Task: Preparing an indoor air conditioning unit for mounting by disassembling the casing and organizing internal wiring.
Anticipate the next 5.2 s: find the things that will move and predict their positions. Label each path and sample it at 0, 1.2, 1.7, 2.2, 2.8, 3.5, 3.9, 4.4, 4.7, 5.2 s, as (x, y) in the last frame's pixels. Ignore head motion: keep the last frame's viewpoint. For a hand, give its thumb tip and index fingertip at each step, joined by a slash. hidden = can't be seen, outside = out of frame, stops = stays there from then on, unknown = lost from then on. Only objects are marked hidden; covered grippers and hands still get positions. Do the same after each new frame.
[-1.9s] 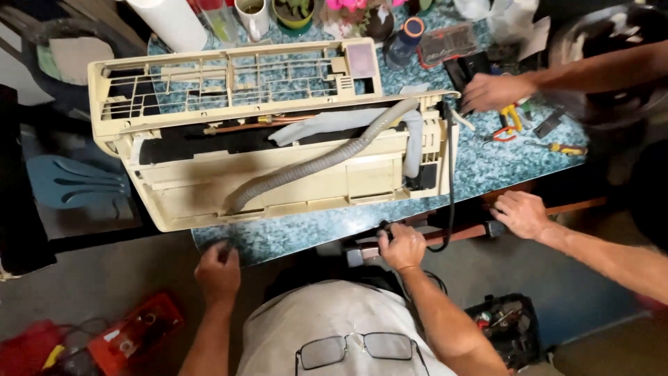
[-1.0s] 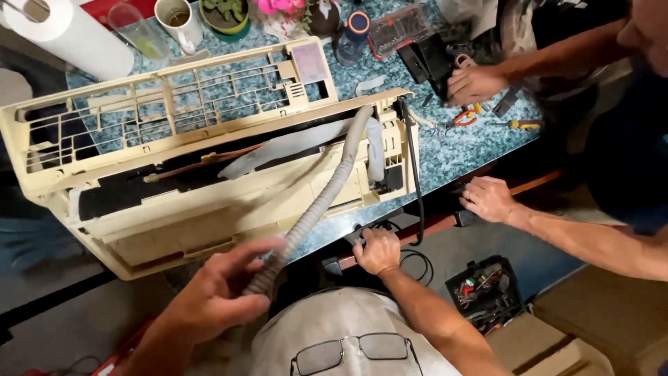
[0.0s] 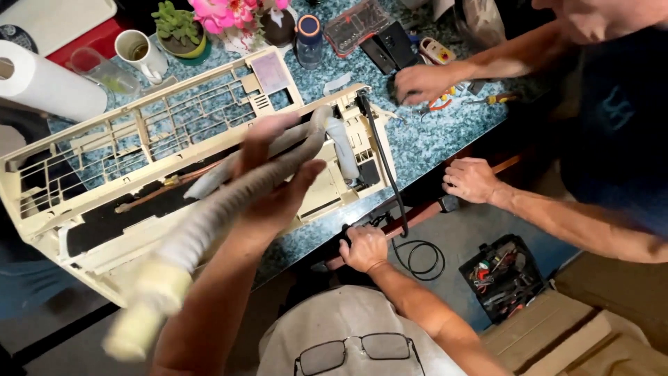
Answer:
grey corrugated drain hose: (238, 193) (254, 191) (264, 214) (265, 213) (269, 186) stops
left hand: (323, 156)/(312, 129) (338, 149)/(334, 132) (324, 178)/(305, 144) (314, 215)/(292, 204) (278, 256)/(269, 263) (277, 262)/(264, 271) (277, 263)/(270, 272) (278, 265)/(270, 277) (267, 289)/(271, 281) (280, 263)/(267, 287)
right hand: (339, 243)/(351, 239) (340, 242)/(351, 239) (341, 242)/(352, 239) (341, 242)/(353, 239) (350, 237)/(362, 232) (353, 238)/(364, 236) (353, 241)/(364, 237) (352, 237)/(362, 233) (351, 237)/(361, 227) (353, 235)/(363, 225)

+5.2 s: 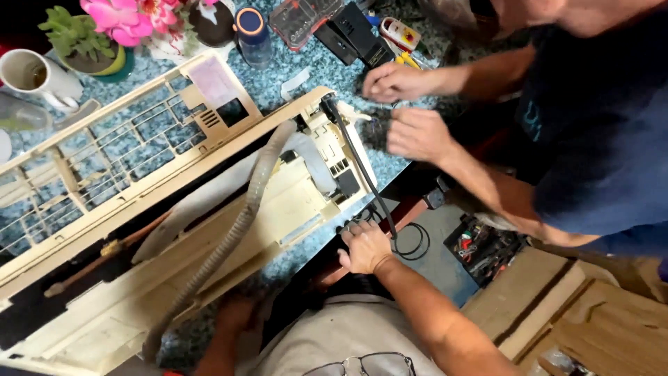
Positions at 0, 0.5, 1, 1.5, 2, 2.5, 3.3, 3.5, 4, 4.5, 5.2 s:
left hand: (266, 290)/(256, 320) (273, 301)/(266, 321) (311, 283)/(305, 290) (312, 274)/(312, 285) (313, 280)/(310, 281) (312, 280)/(310, 280) (306, 284)/(303, 289) (307, 284)/(305, 289) (308, 283)/(305, 285) (307, 284)/(303, 288) (368, 153)/(364, 136)
right hand: (340, 252)/(348, 238) (342, 250)/(352, 240) (348, 251)/(355, 246) (385, 161)/(384, 155) (365, 108)/(366, 98) (361, 97)/(370, 92) (400, 101)/(403, 96) (397, 105)/(402, 98) (394, 116)/(397, 112) stops

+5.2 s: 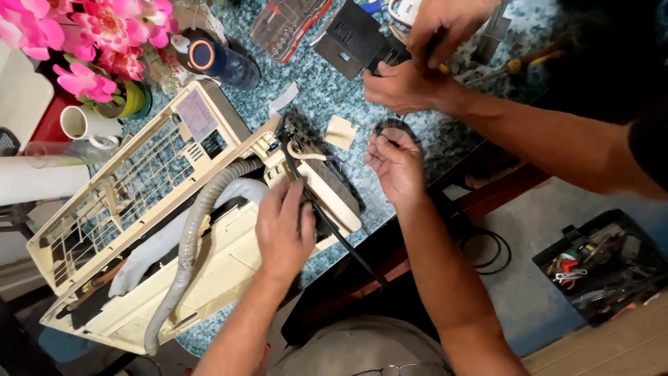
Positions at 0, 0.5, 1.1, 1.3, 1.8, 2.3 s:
short cream electrical cable: (302, 156) (300, 162) (301, 161) (301, 159) (302, 154) (288, 155)
black power cord: (320, 212) (320, 214) (320, 211) (321, 212) (319, 212) (294, 192)
left hand: (309, 202)/(303, 181) (305, 167)/(304, 156) (299, 165)/(299, 152) (298, 165)/(299, 149) (297, 165)/(295, 145) (270, 190)/(269, 183)

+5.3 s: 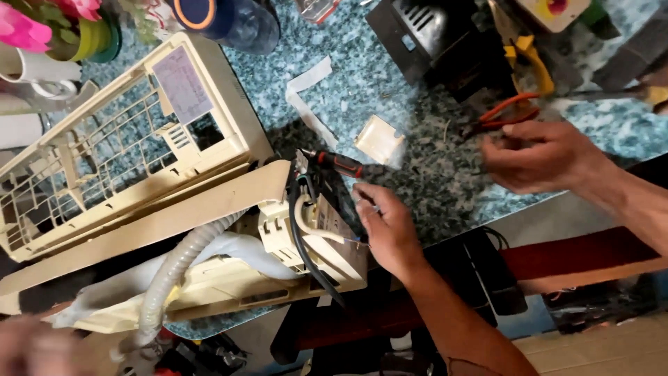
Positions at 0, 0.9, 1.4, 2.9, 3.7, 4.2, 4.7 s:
short cream electrical cable: (311, 231) (323, 217) (321, 217) (316, 194) (313, 195) (313, 201) (314, 203)
black power cord: (304, 256) (299, 188) (295, 191) (291, 213) (292, 203) (293, 209) (290, 220)
left hand: (125, 367)/(123, 346) (324, 233)/(310, 216) (312, 233)/(304, 218) (300, 213)/(293, 198) (295, 212)/(286, 209) (301, 216)/(282, 217) (303, 219)/(290, 215)
right hand: (359, 204)/(355, 186) (341, 243)/(342, 232) (343, 239)/(342, 228) (344, 208)/(336, 193) (341, 208)/(337, 193) (345, 207)/(345, 194) (342, 209)/(343, 201)

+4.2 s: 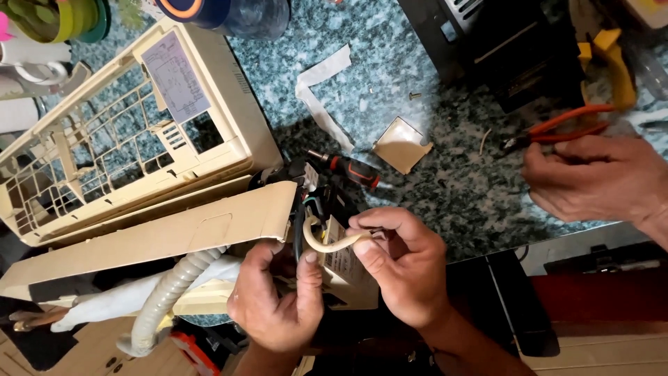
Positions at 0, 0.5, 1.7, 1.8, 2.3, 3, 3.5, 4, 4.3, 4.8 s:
short cream electrical cable: (322, 248) (322, 252) (323, 265) (322, 265) (317, 268) (314, 279) (314, 277) (312, 277) (309, 284) (310, 284)
black power cord: (299, 242) (294, 253) (324, 315) (326, 318) (330, 329) (325, 334) (322, 340) (319, 346) stops
left hand: (308, 252)/(285, 251) (310, 254)/(295, 245) (302, 253)/(296, 236) (301, 253)/(294, 237) (300, 259)/(295, 244) (295, 268)/(292, 256) (297, 271)/(295, 257) (292, 273)/(293, 258) (288, 277)/(294, 259) (288, 290)/(280, 263)
right hand: (360, 244)/(360, 225) (356, 247)/(357, 235) (354, 293)/(366, 256) (351, 298)/(363, 256) (336, 318)/(357, 248) (332, 326)/(351, 258) (332, 321)/(355, 253) (330, 317)/(353, 254) (328, 323)/(353, 258) (373, 333)/(383, 281)

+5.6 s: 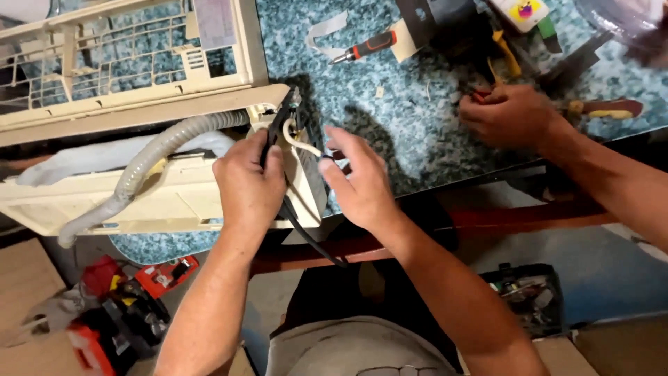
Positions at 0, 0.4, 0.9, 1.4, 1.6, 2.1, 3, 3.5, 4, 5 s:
black power cord: (288, 209) (293, 204) (290, 198) (292, 199) (293, 199) (289, 196) (284, 191) (286, 187) (286, 187) (291, 190)
left hand: (277, 149)/(272, 133) (278, 136)/(278, 127) (276, 137)/(279, 124) (280, 139)/(281, 123) (285, 140)/(283, 123) (275, 148)/(270, 110) (274, 143)/(266, 137) (274, 139)/(267, 137) (277, 138)/(270, 126) (289, 133)/(295, 121)
right hand: (325, 161)/(329, 130) (307, 156)/(299, 139) (306, 148)/(301, 130) (310, 140)/(305, 124) (307, 140)/(303, 125) (305, 144)/(302, 127) (306, 147)/(302, 132) (306, 147)/(300, 133) (308, 138)/(299, 123) (321, 160)/(333, 124)

